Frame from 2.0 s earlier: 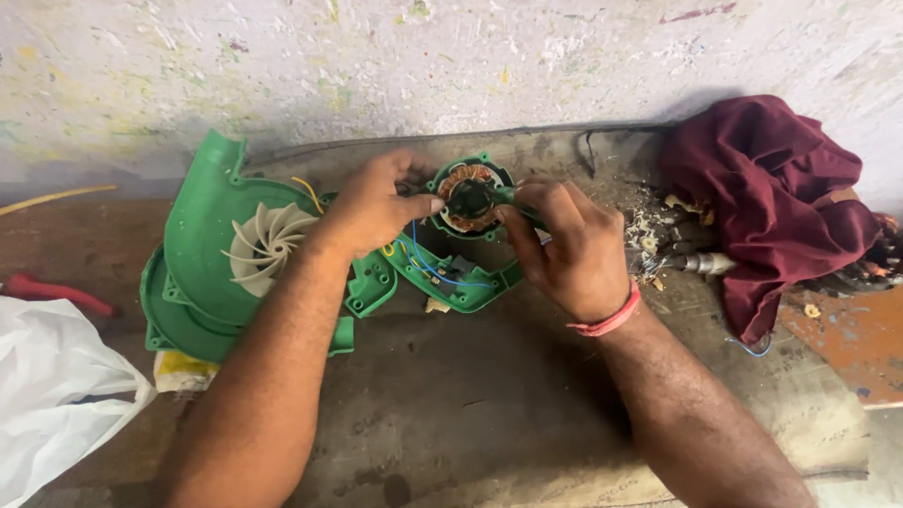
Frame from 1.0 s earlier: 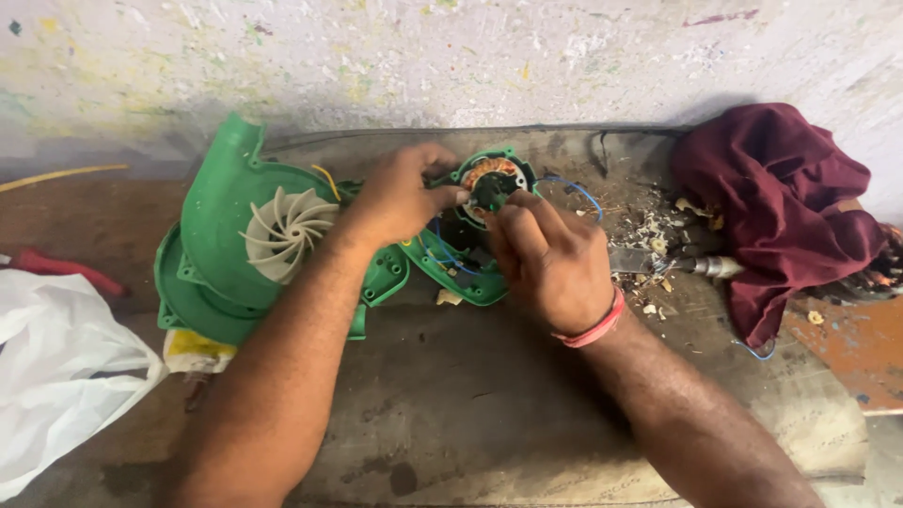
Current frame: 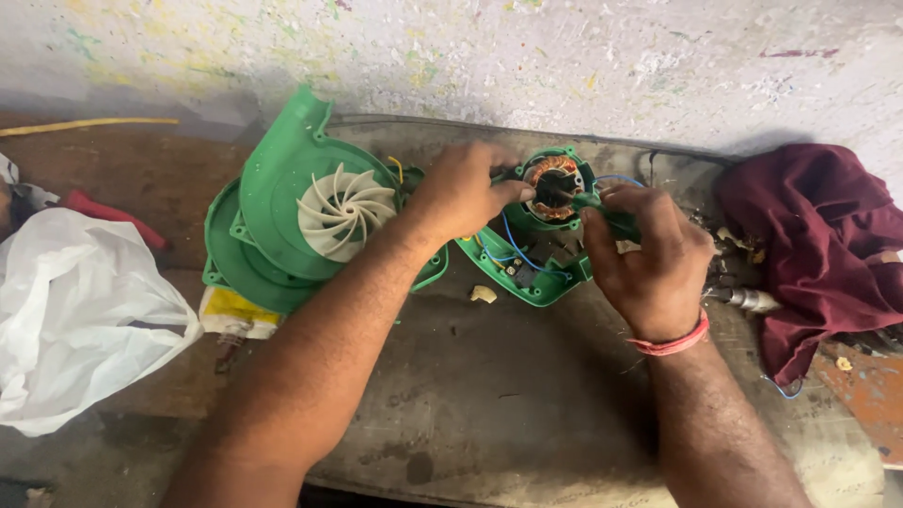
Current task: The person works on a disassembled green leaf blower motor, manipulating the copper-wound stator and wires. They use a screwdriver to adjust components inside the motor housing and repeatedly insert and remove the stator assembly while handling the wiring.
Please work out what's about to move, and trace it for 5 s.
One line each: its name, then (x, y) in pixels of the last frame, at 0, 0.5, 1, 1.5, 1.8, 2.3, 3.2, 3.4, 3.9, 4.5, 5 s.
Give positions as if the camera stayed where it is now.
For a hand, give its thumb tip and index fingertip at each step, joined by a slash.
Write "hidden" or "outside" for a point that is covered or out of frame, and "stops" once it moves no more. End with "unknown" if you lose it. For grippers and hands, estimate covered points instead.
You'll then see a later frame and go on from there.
green motor housing with copper stator: (540, 220) (543, 219) (544, 223) (547, 223) (542, 223) (542, 222) (539, 219) (539, 219) (543, 222) (571, 221) (551, 195)
green-handled screwdriver: (600, 210) (605, 206) (632, 194) (660, 198) (627, 222) (661, 206) (607, 203) (616, 198) (628, 200) (717, 208) (648, 258)
left hand: (529, 193)/(516, 157) (532, 195)/(519, 158) (528, 199)/(517, 163) (532, 197)/(520, 160) (527, 198)/(520, 162) (529, 195)/(519, 157) (522, 196)/(516, 164) (521, 196)/(520, 164) (520, 195)/(526, 165) (543, 201)/(548, 163) (518, 202)/(516, 158)
right hand: (591, 207)/(618, 198) (585, 203)/(614, 189) (642, 173)/(662, 172) (646, 180)/(667, 177) (612, 202)/(630, 202) (642, 188)/(665, 188) (591, 208)/(610, 188) (609, 200)/(622, 187) (627, 202)/(636, 191) (742, 195)/(789, 174) (642, 265)/(681, 253)

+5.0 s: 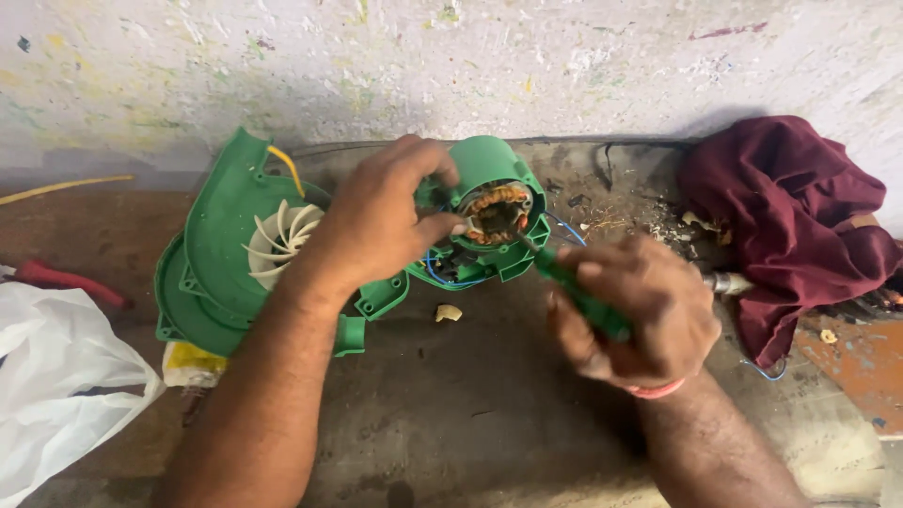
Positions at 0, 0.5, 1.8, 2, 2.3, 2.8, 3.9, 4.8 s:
green-handled screwdriver: (567, 279) (523, 299) (493, 268) (496, 264) (496, 258) (498, 235) (491, 244) (504, 229)
left hand: (456, 225)/(445, 184) (454, 239)/(448, 192) (476, 225)/(456, 183) (472, 217)/(452, 176) (474, 215)/(452, 176) (466, 198)/(451, 163) (467, 199)/(459, 161) (463, 193)/(449, 158)
right hand: (563, 286)/(596, 271) (515, 325)/(553, 328) (464, 320)/(451, 300) (469, 317)/(456, 295) (472, 308)/(457, 285) (480, 301)/(472, 264) (466, 319)/(456, 291) (492, 286)/(485, 264)

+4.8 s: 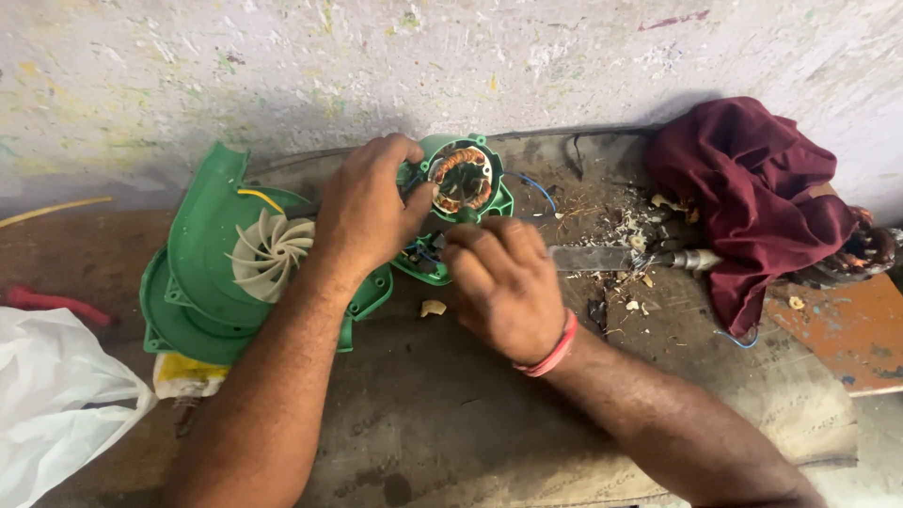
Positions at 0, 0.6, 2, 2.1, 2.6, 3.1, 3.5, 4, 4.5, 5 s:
green motor housing with copper stator: (456, 200) (451, 211) (467, 212) (467, 213) (467, 211) (467, 213) (468, 212) (466, 215) (467, 217) (474, 222)
green-handled screwdriver: (467, 216) hidden (560, 154) stops
left hand: (430, 188)/(413, 156) (422, 194)/(411, 151) (438, 203)/(435, 156) (437, 204)/(436, 156) (440, 208)/(435, 157) (436, 207)/(430, 165) (440, 202)/(434, 159) (440, 213)/(434, 167) (443, 211)/(433, 170) (447, 208)/(445, 171)
right hand: (460, 271)/(450, 249) (594, 169)/(584, 168) (518, 197)/(506, 162) (520, 200)/(508, 156) (508, 198)/(498, 154) (509, 199)/(497, 164) (512, 197)/(500, 159) (501, 208)/(508, 173) (500, 214)/(506, 175) (503, 216)/(506, 180)

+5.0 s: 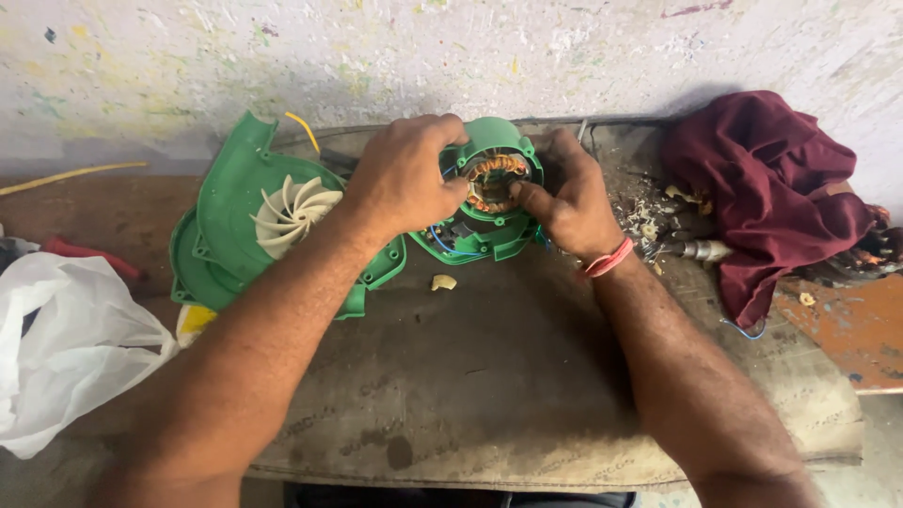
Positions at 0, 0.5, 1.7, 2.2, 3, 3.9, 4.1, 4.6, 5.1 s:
green motor housing with copper stator: (487, 195) (493, 196) (494, 227) (496, 225) (495, 228) (490, 228) stops
green-handled screwdriver: (581, 133) (581, 133) (581, 133) (581, 133) (581, 133) (564, 196) (562, 197) (657, 149) (634, 101)
left hand: (460, 179)/(461, 141) (466, 201)/(464, 120) (431, 197)/(434, 162) (432, 197)/(435, 163) (430, 198)/(433, 164) (435, 205)/(430, 151) (455, 218)/(447, 150) (487, 255)/(468, 151) (489, 250)/(468, 155)
right hand: (516, 190)/(521, 154) (533, 171)/(534, 147) (542, 193)/(539, 189) (549, 197)/(538, 189) (556, 191)/(541, 186) (567, 205)/(537, 185) (568, 204)/(545, 189) (628, 146)/(659, 130) (601, 105)/(646, 58)

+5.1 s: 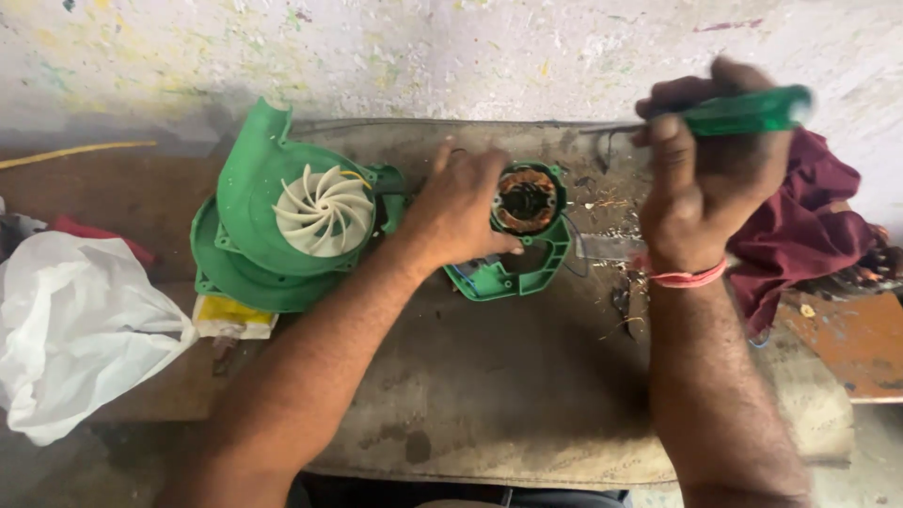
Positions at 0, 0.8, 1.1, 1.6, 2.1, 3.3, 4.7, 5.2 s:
green-handled screwdriver: (698, 119) (645, 142) (631, 141) (617, 88) (579, 58) (599, 252) (607, 265) (575, 317)
left hand: (518, 250)/(504, 155) (524, 256)/(520, 165) (526, 258)/(524, 159) (516, 243)/(521, 162) (514, 240)/(523, 161) (526, 246)/(517, 149) stops
right hand: (663, 119)/(713, 77) (629, 144)/(651, 118) (607, 145)/(628, 123) (602, 85)/(608, 80) (562, 53)/(571, 54) (581, 259)/(591, 232) (598, 274)/(587, 255) (573, 325)/(558, 292)

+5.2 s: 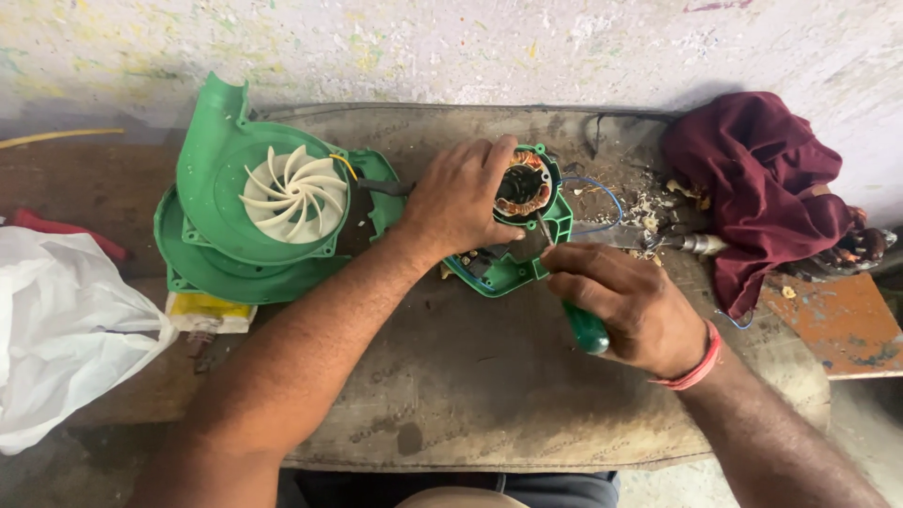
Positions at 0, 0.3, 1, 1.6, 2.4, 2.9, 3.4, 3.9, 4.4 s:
green-handled screwdriver: (574, 306) (598, 295) (641, 165) stops
left hand: (524, 239)/(510, 136) (520, 239)/(510, 134) (493, 217)/(496, 135) (500, 188)/(493, 123) (495, 203)/(472, 151) (492, 203)/(473, 145) (491, 203)/(472, 149) (488, 201)/(473, 148) (483, 193)/(466, 153)
right hand: (570, 314)/(556, 280) (584, 301)/(577, 269) (634, 156)/(612, 132) (569, 180)/(548, 151) (568, 190)/(545, 155) (553, 198)/(543, 155) (549, 193)/(541, 157) (563, 179)/(546, 158) (545, 172)/(538, 161)

